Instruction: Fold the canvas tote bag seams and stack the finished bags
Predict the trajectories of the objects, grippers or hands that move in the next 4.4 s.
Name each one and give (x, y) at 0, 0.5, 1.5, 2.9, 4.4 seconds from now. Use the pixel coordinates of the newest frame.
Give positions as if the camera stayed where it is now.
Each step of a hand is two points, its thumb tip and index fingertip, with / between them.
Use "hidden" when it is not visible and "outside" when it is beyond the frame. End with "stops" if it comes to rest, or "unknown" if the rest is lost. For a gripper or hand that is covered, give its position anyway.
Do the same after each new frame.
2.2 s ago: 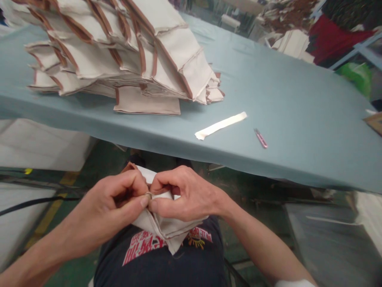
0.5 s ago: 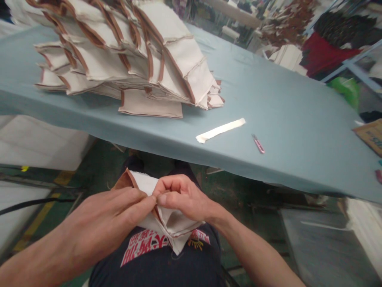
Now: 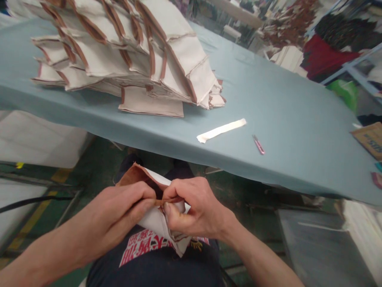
cream canvas bag with brown lining: (157, 215) (158, 214) (169, 208) (166, 203) (162, 206)
left hand: (147, 199)/(146, 216) (150, 199)/(147, 215) (173, 183)/(150, 208) (160, 183)/(157, 207) (186, 241)/(182, 266)
right hand: (171, 208)/(170, 211) (167, 207)/(170, 209) (169, 199)/(177, 205) (168, 186)/(186, 198) (179, 197)/(185, 216)

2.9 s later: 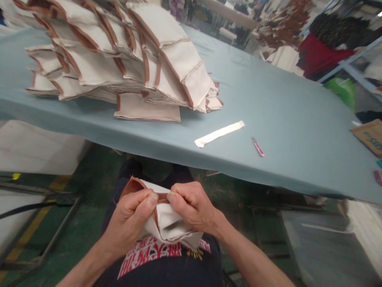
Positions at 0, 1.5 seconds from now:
left hand: (157, 195)/(155, 219) (185, 255)/(181, 286)
right hand: (165, 198)/(184, 209) (177, 209)/(183, 228)

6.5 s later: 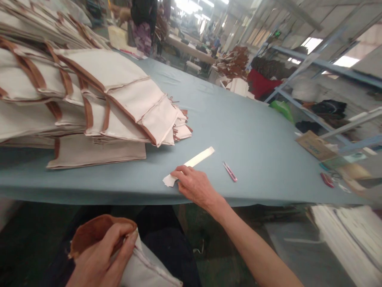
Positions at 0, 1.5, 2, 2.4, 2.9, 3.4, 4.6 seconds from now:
cream canvas bag with brown lining: hidden (157, 236) (157, 236) (157, 236) (157, 236) (157, 236) outside
white fabric strip: (190, 164) (195, 156) (202, 150) (208, 144) (218, 134) (132, 214) outside
right hand: (181, 180)/(172, 176) (194, 153)/(192, 161) unknown

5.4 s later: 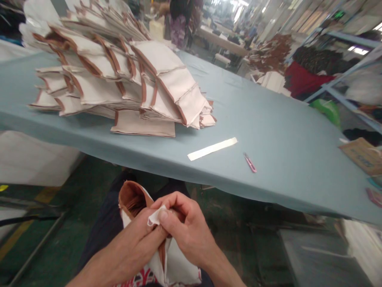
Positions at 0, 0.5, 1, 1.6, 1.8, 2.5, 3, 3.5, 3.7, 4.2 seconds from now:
cream canvas bag with brown lining: (166, 251) (155, 234) (133, 241) (149, 228) (147, 233) (142, 231) (142, 230) (141, 230) (141, 228) (148, 226)
white fabric strip: (158, 216) (171, 196) (145, 223) (169, 211) (166, 279) (145, 220) (144, 217) (144, 219) (146, 216) (153, 213)
left hand: (173, 217)/(180, 216) (142, 204)/(148, 210) (96, 254)/(106, 281) (134, 227)/(135, 247) (143, 217)/(141, 240) (147, 211)/(133, 238) (147, 209)/(133, 235) (143, 211)/(123, 242) (142, 208)/(135, 235) (151, 218)/(150, 223)
right hand: (155, 213)/(155, 214) (170, 184)/(170, 192) (138, 214)/(147, 220) (164, 206)/(173, 212) (147, 259)/(162, 264) (145, 221)/(146, 226) (143, 217)/(147, 220) (137, 222)/(150, 221) (137, 219)/(152, 218) (146, 214)/(157, 215)

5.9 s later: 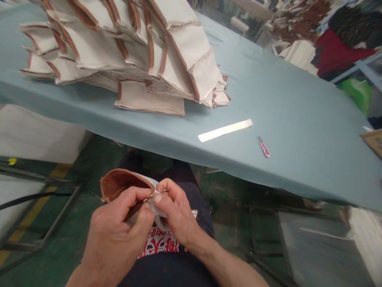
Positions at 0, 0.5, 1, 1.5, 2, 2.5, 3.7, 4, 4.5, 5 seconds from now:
cream canvas bag with brown lining: (146, 201) (152, 198) (145, 197) (155, 227) (154, 208) (159, 207) (167, 208) (164, 205) (162, 209) (163, 206)
white fabric strip: (156, 203) (161, 203) (170, 219) (172, 260) (171, 238) (182, 228) (185, 231) (179, 227) (179, 232) (178, 232)
left hand: (144, 203)/(155, 202) (150, 197)/(160, 200) (159, 209)/(172, 219) (149, 201)/(159, 215) (146, 202)/(151, 205) (142, 190)/(148, 191) (161, 202)/(160, 216) (156, 195)/(156, 206) (152, 195)/(150, 209) (157, 201)/(152, 211)
right hand: (147, 193)/(159, 200) (156, 187)/(161, 199) (157, 179)/(163, 194) (148, 220)/(143, 181) (155, 207)/(169, 205) (162, 204)/(168, 204) (171, 207)/(170, 211) (168, 201)/(170, 206) (165, 209)/(167, 209) (165, 206)/(168, 208)

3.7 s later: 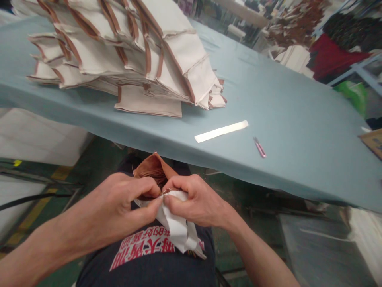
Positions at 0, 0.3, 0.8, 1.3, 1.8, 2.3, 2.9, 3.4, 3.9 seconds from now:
cream canvas bag with brown lining: (161, 203) (159, 202) (156, 205) (158, 201) (157, 199) (152, 207) (160, 204) (152, 209) (151, 208)
white fabric strip: (178, 226) (173, 223) (173, 226) (171, 226) (167, 224) (169, 232) (168, 236) (160, 250) (160, 238)
left hand: (156, 197)/(154, 211) (152, 192)/(152, 203) (148, 191)/(145, 205) (152, 196)/(147, 207) (146, 193)/(146, 204) (160, 189)/(147, 212) (157, 207)/(143, 224) (150, 219)/(130, 230) unknown
right hand: (165, 203)/(165, 206) (163, 198)/(165, 202) (160, 205)/(162, 205) (160, 202)/(163, 204) (160, 200)/(164, 200) (160, 204)/(165, 200) (168, 215)/(166, 209) (141, 220)/(170, 222) (148, 204)/(168, 215)

